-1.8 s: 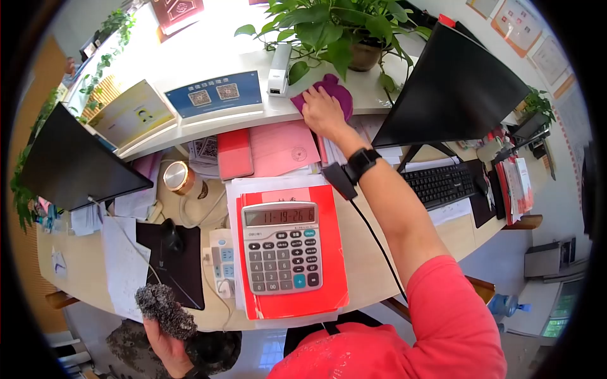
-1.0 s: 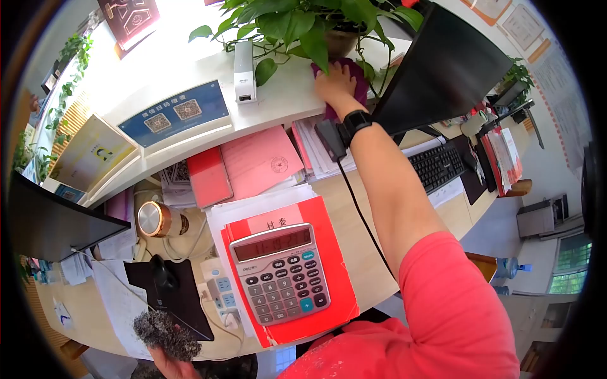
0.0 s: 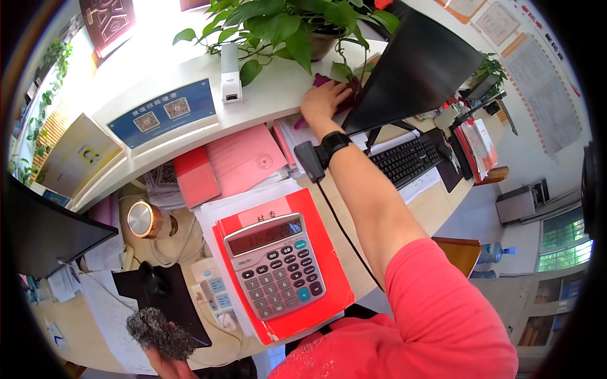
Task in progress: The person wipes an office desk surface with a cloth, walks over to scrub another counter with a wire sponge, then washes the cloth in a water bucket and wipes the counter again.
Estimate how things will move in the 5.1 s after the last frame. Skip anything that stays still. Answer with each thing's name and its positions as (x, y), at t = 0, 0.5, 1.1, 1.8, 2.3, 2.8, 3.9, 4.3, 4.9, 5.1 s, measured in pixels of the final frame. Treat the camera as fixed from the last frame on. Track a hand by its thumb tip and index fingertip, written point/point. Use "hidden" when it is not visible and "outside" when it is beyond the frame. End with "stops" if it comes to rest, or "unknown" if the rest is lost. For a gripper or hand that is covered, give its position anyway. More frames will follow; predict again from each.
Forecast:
purple cleaning cloth: (332, 92) (325, 96) (300, 105) (306, 84) (266, 74) (277, 85) (317, 81) (289, 95) (279, 97) (313, 89)
gray steel wire sponge: (160, 333) (158, 340) (165, 338) (166, 352) (161, 349) (160, 352) (162, 346) (156, 335) (155, 336) (154, 344)
left hand: (144, 342)/(143, 323) (141, 350)/(136, 329) (147, 351)/(142, 326) (154, 369)/(142, 341) (152, 367)/(138, 340) (148, 367)/(138, 343) (146, 357)/(141, 337) (141, 350)/(135, 326) (142, 352)/(134, 327) (142, 359)/(133, 336)
right hand: (313, 93)/(333, 82) (322, 103)/(338, 89) (282, 117)/(285, 110) (301, 99)/(308, 86) (264, 84)/(268, 77) (268, 99)/(275, 90) (304, 94)/(316, 79) (293, 115)/(286, 94) (289, 113)/(281, 99) (312, 108)/(311, 93)

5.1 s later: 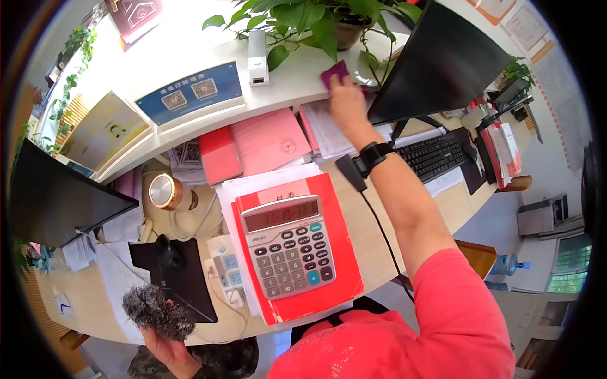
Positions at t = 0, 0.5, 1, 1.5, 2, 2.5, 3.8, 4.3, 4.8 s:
purple cleaning cloth: (339, 77) (344, 71) (340, 79) (335, 86) (334, 73) (295, 86) (285, 69) (308, 107) (332, 250)
gray steel wire sponge: (158, 312) (162, 305) (161, 304) (151, 304) (152, 311) (158, 314) (160, 331) (162, 355) outside
left hand: (143, 325)/(139, 301) (145, 318)/(143, 293) (141, 313)/(141, 294) (135, 315)/(133, 294) (136, 320)/(134, 301) (144, 330)/(140, 305) (148, 347)/(142, 325) (153, 370)/(144, 348) outside
right hand: (337, 95)/(337, 80) (333, 87)/(338, 72) (346, 61)/(350, 59) (332, 67)/(337, 68) (330, 63)/(338, 61) (308, 104)/(303, 84) (291, 75)/(287, 65) (325, 100)/(311, 96) (353, 221)/(329, 234)

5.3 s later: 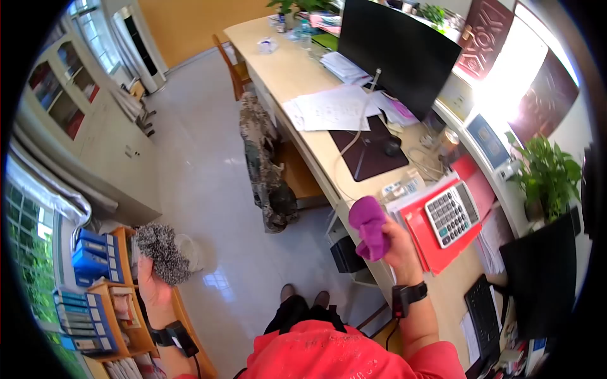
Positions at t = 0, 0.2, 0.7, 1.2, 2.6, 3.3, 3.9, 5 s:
purple cleaning cloth: (369, 226) (307, 239) (181, 266) (143, 268) (130, 302) hidden hidden hidden
gray steel wire sponge: (162, 252) (149, 274) (115, 322) (125, 337) (153, 345) outside outside hidden
left hand: (147, 255)/(150, 237) (136, 278)/(137, 263) (107, 324)/(108, 316) (119, 342)/(120, 336) (152, 353)/(151, 347) outside outside unknown
right hand: (382, 226)/(370, 212) (325, 239)/(315, 226) (216, 257)/(211, 249) (163, 257)/(162, 250) (188, 221)/(189, 219) (170, 323)/(168, 323) outside outside

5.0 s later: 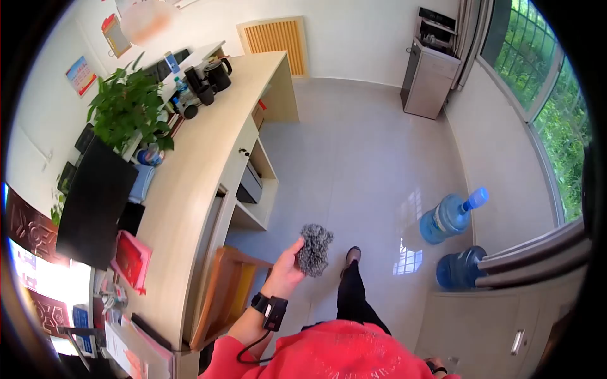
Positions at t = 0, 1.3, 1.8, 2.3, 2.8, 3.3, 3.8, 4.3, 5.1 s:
gray steel wire sponge: (314, 249) (297, 41) (273, 34) (251, 30) (218, 36) (185, 47) (163, 75) (142, 100) (107, 144)
left hand: (300, 239)/(312, 236) (291, 39)/(295, 39) (267, 33)/(270, 33) (246, 30)/(247, 30) (214, 35)/(215, 36) (182, 49)/(182, 48) (161, 76)/(159, 77) (139, 101)/(138, 103) (106, 144)/(105, 148)
right hand: (423, 360)/(424, 359) (391, 98)/(389, 100) (321, 37)/(321, 39) (272, 23)/(270, 24) (227, 28)/(226, 28) (201, 40)/(200, 41) (171, 61)/(170, 63) (142, 92)/(141, 93) (96, 141)/(96, 142)

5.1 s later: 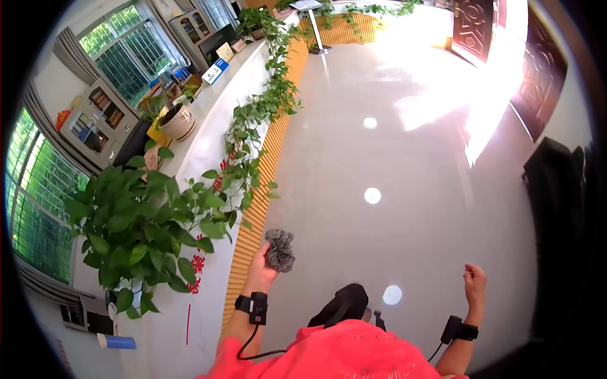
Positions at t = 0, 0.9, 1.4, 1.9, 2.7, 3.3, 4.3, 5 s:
gray steel wire sponge: (279, 250) (363, 77) (347, 64) (325, 38) (316, 20) (302, 20) (292, 32) (321, 19)
left hand: (268, 242)/(277, 237) (355, 73)/(359, 73) (341, 60)/(343, 62) (320, 36)/(322, 37) (312, 19)/(314, 20) (298, 20)/(299, 20) (289, 30)/(288, 32) (318, 18)/(320, 18)
right hand: (468, 270)/(467, 265) (472, 189)/(472, 191) (422, 75)/(420, 75) (418, 85)/(418, 87) (340, 28)/(340, 30) (312, 24)/(311, 25) (317, 28)/(316, 29) (361, 21)/(360, 21)

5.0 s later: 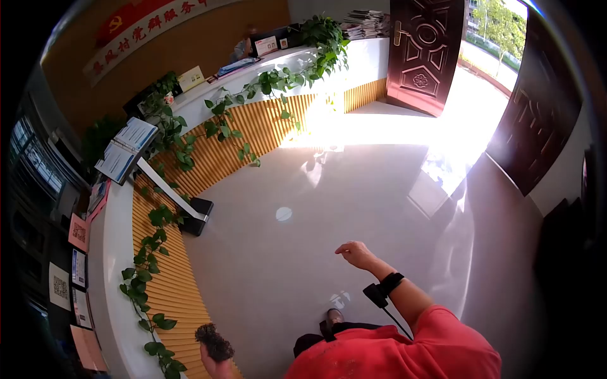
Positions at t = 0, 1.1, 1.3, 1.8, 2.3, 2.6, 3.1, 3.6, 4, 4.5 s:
gray steel wire sponge: (214, 342) (286, 122) (275, 118) (251, 98) (210, 98) (196, 90) (182, 90) (178, 96) stops
left hand: (202, 340)/(205, 333) (278, 118)/(282, 118) (268, 116)/(271, 115) (243, 96)/(245, 97) (205, 97)/(207, 96) (190, 106)/(192, 108) (177, 124)/(178, 126) (171, 135)/(172, 137) (169, 144)/(170, 146) (170, 149)/(170, 150)
right hand: (345, 254)/(337, 254) (391, 164)/(389, 165) (380, 143)/(377, 144) (276, 94)/(273, 97) (209, 90)/(205, 96) (195, 87)/(193, 88) (183, 90)/(180, 89) (180, 99)/(179, 100) stops

